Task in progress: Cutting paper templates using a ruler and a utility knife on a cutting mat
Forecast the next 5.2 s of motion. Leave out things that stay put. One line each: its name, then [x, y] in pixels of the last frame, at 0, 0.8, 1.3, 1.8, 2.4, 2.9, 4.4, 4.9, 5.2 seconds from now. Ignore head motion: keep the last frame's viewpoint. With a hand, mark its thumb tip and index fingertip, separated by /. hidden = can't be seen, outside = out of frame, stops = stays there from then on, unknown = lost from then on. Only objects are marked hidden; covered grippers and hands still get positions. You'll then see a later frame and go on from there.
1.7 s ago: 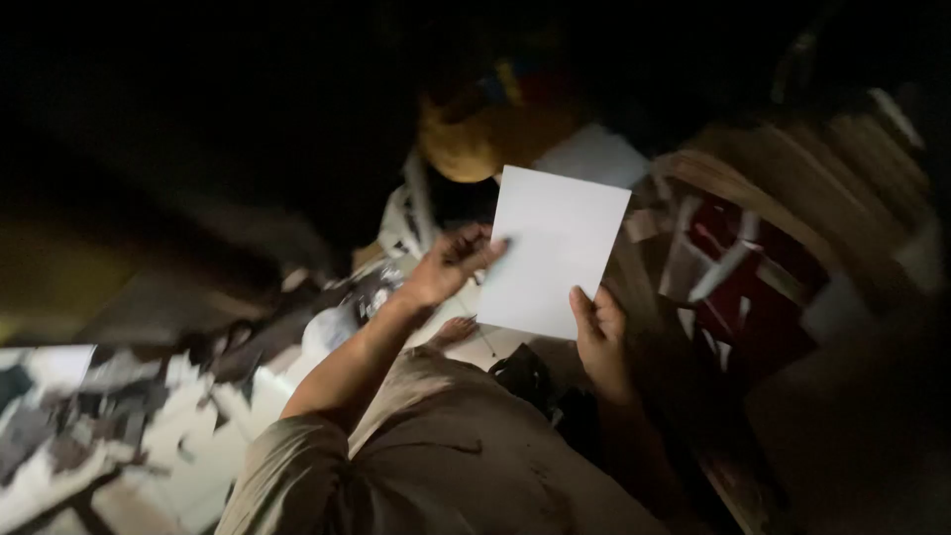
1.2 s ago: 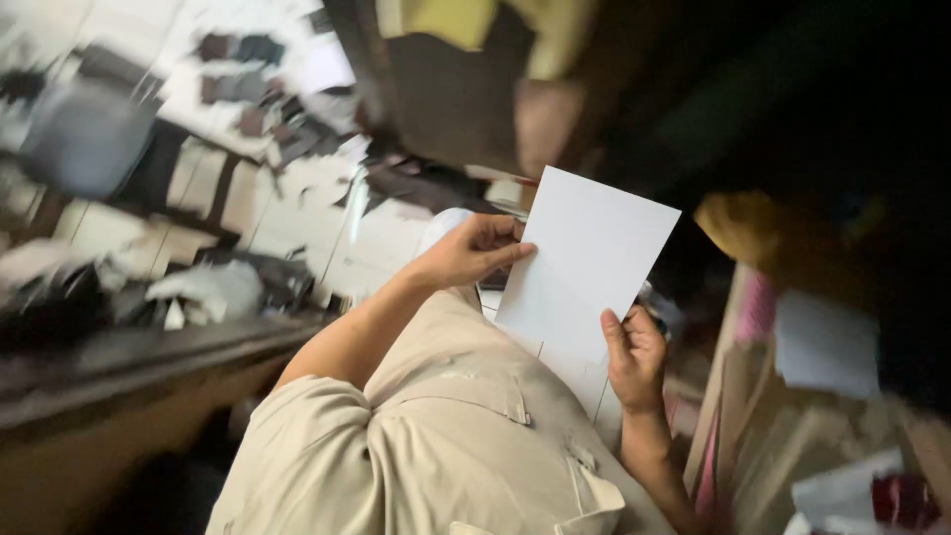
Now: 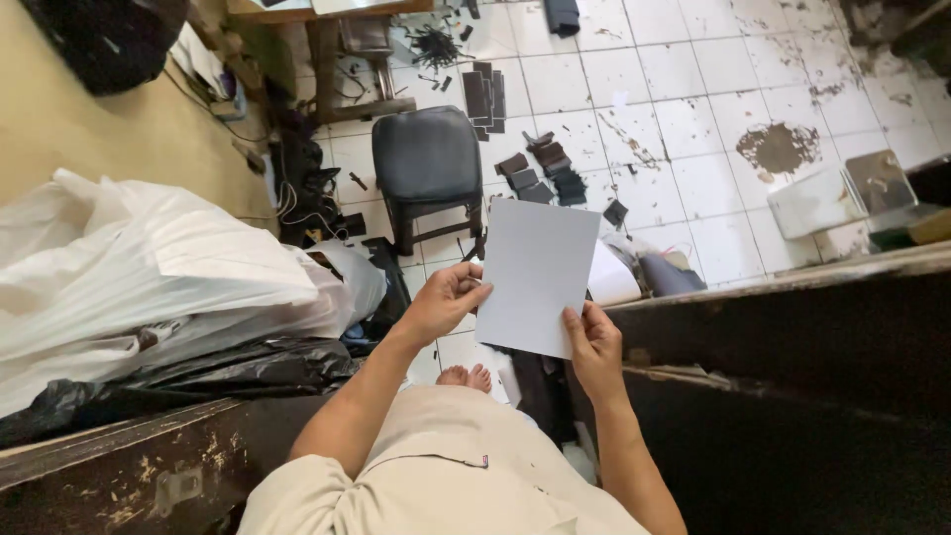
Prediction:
large white paper sheet: [536, 276] [481, 71] outside outside outside outside stops
left hand: [486, 288]/[488, 282] [449, 59]/[451, 58] outside outside outside outside outside outside outside
right hand: [570, 310]/[564, 306] [514, 70]/[512, 62] outside outside outside outside outside outside outside

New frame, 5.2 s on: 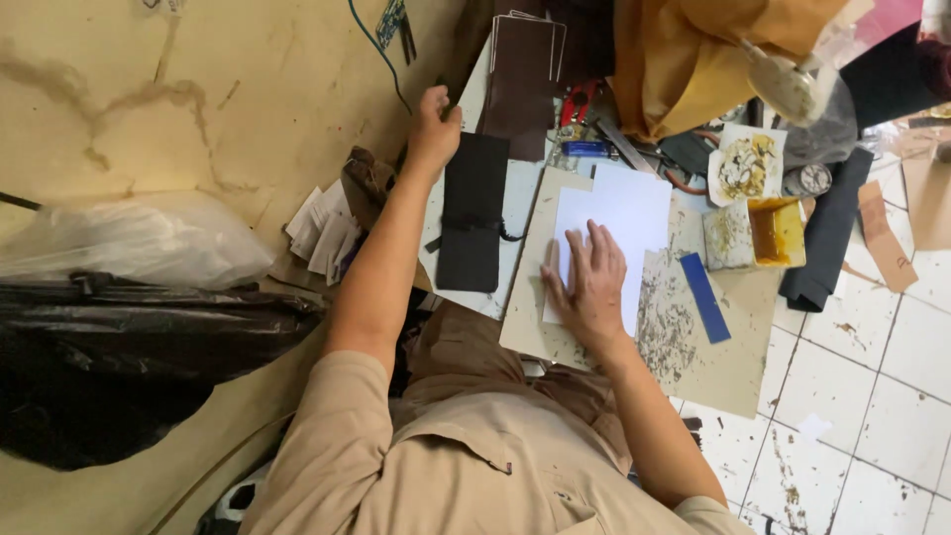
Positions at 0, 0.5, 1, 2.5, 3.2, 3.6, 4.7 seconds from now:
green cutting mat: [433, 129] [433, 129] [433, 126] [444, 127] [448, 127] [448, 119] [453, 32]
left hand: [457, 106]/[444, 88] [445, 114]/[438, 106] [455, 149]/[446, 151] [446, 152]/[439, 153] [463, 159]/[467, 155] [454, 146]/[453, 151] [438, 47]/[435, 48]
right hand: [545, 267]/[568, 234] [532, 250]/[549, 211] [526, 252]/[547, 209] [537, 244]/[558, 210] [533, 246]/[553, 209] [534, 247]/[554, 207] [543, 264]/[560, 223]

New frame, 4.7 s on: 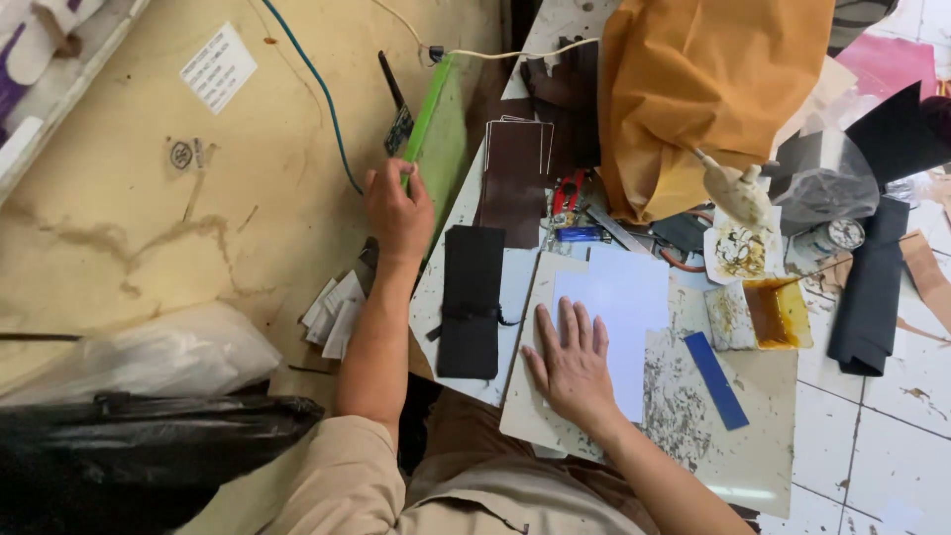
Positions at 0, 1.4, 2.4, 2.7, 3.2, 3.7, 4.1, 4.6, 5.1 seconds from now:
large white paper sheet: [599, 346] [599, 346] [587, 343] [614, 286] [565, 402] [592, 394] [592, 394] [592, 394] [616, 391]
green cutting mat: [426, 156] [326, 419] [445, 443] [462, 425] [509, 412] [523, 410] [541, 392] stops
small white card with grey back: [632, 273] [632, 273] [632, 273] [632, 273] [632, 273] [627, 260] [680, 262] [686, 266] [638, 388]
stack of white paper templates: [636, 281] [636, 281] [636, 281] [636, 281] [636, 281] [621, 276] [656, 284] [668, 297] [676, 288]
left hand: [413, 169]/[410, 172] [80, 522]/[105, 457] [333, 475]/[340, 445] [348, 447]/[357, 418] [412, 405]/[414, 385] [421, 404]/[426, 392] [442, 380]/[421, 394] [524, 367]/[491, 334] [559, 359]/[546, 323]
right hand: [522, 350]/[539, 309] [537, 424]/[526, 402] [614, 312]/[611, 271] [670, 258]/[706, 278] [630, 355]/[660, 340] [622, 267]/[654, 247] [684, 265]/[702, 252] [705, 276]/[712, 286] [663, 390]/[666, 396]

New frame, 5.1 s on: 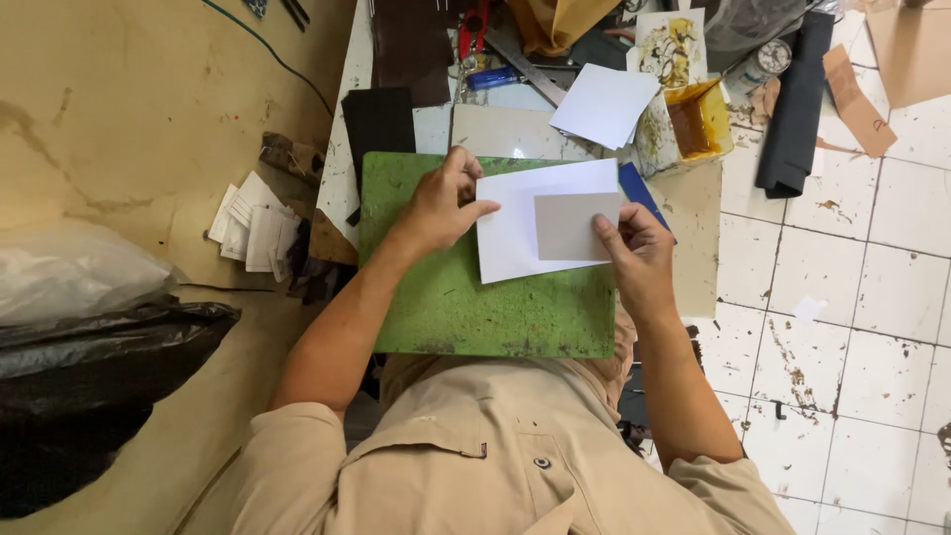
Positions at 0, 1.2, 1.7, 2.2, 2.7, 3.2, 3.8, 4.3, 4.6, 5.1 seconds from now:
small white card with grey back: [576, 226] [503, 237] [484, 230] stops
steel ruler: [529, 71] [522, 65] [495, 45] [511, 196] [518, 210] [509, 204] stops
red utility knife: [471, 33] [471, 33] [471, 33] [471, 33] [497, 7] [549, 224] [528, 275] [542, 267] [548, 263] [570, 190]
left hand: [493, 212]/[473, 175] [484, 233]/[465, 199] [498, 272]/[483, 209] [487, 62]/[465, 48] [501, 29]/[475, 9] [542, 265]/[530, 241] [527, 235]/[536, 245] [556, 257]/[557, 251] [563, 278]/[566, 255] [490, 285]/[487, 211]
right hand: [598, 218]/[602, 223] [541, 106]/[555, 97] [531, 100]/[529, 72] [523, 234]/[529, 218] [522, 235]/[533, 226] [545, 229]/[531, 205] [532, 301]/[517, 274] [566, 273]/[536, 284] [570, 275]/[548, 289] [579, 225]/[593, 194]

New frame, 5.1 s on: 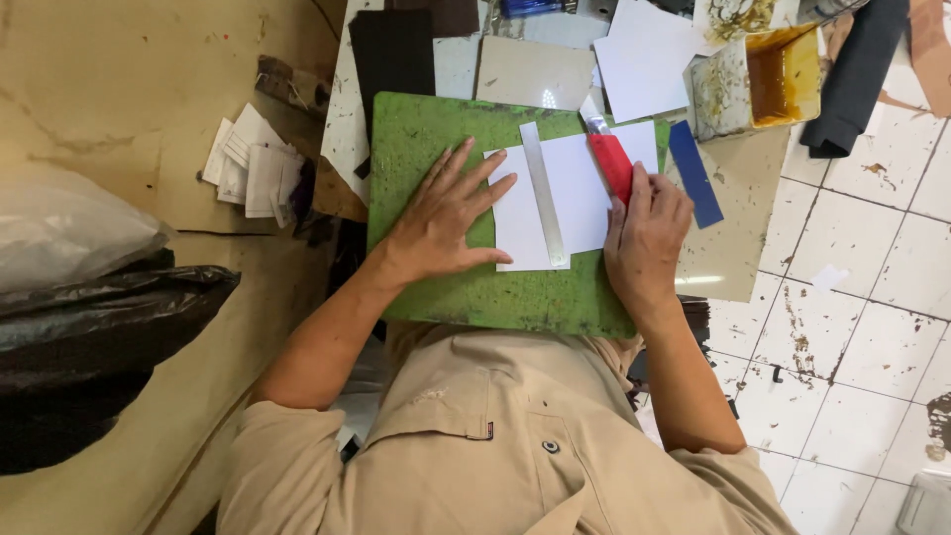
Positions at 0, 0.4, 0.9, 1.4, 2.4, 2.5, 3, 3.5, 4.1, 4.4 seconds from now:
small white card with grey back: [532, 263] hidden hidden hidden hidden hidden hidden hidden hidden [520, 235]
steel ruler: [542, 193] [551, 165] [559, 163] [562, 163] [568, 163] stops
left hand: [512, 262]/[515, 178] [515, 255]/[518, 184] [514, 245]/[508, 172] [514, 252]/[506, 178] [513, 259]/[503, 197] [513, 260]/[503, 198] [511, 260]/[503, 200] [508, 253]/[501, 194] [525, 241]/[495, 180] [493, 232]/[477, 196]
right hand: [618, 202]/[639, 167] [570, 210]/[573, 181] [547, 232]/[555, 204] [547, 236]/[552, 207] [548, 238]/[555, 207] [548, 237]/[554, 207] [549, 236]/[555, 206] [548, 237]/[553, 208] [564, 229]/[574, 200] [584, 200]/[621, 159]

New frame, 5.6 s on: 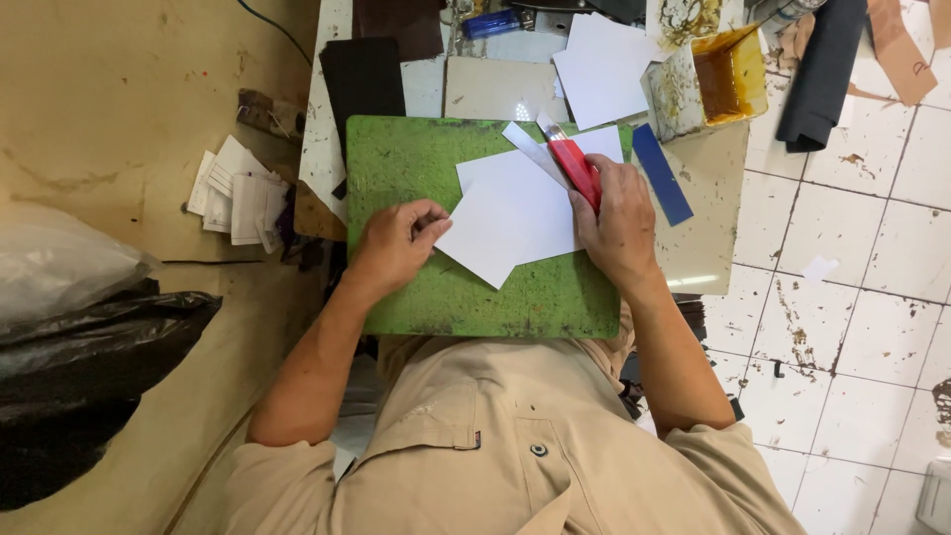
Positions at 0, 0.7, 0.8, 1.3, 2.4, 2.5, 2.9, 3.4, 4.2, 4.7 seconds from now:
large white paper sheet: [542, 196] [542, 196] [542, 196] [541, 210] [514, 223] [520, 227] [522, 205] [527, 199] stops
small white card with grey back: [489, 235] [479, 227] [427, 251] stops
steel ruler: [541, 160] hidden hidden hidden [604, 142] stops
red utility knife: [574, 166] [560, 167] [558, 167] [577, 162] [599, 173] stops
left hand: [447, 226]/[449, 224] [459, 193]/[459, 189] [460, 189]/[456, 171] [513, 197]/[499, 154] [529, 237]/[532, 193] [515, 235]/[515, 186] [482, 182]/[483, 158] [486, 189]/[491, 154] [487, 197]/[481, 149] [484, 209]/[481, 163]
right hand: [573, 193]/[591, 156] [576, 211]/[578, 154] [574, 214]/[575, 160] [588, 215]/[599, 148] [505, 263]/[545, 151] [514, 258]/[540, 157] [516, 214]/[549, 142] [523, 206]/[540, 155] stops

